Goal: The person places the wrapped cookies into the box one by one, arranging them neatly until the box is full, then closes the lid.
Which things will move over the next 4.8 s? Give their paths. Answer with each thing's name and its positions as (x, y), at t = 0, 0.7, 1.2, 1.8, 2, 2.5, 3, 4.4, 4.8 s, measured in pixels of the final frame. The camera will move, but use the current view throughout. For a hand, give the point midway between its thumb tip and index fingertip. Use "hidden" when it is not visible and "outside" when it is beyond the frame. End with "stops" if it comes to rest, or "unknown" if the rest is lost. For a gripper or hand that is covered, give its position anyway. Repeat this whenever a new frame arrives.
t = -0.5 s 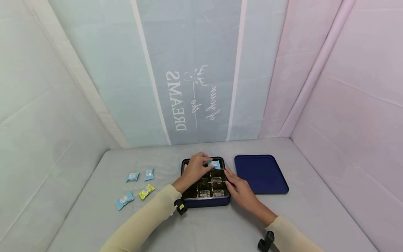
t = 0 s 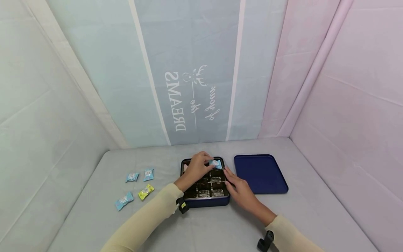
left hand: (218, 164) (217, 166) (218, 167) (218, 168) (218, 169) (217, 172) (212, 173) (199, 176) (197, 177)

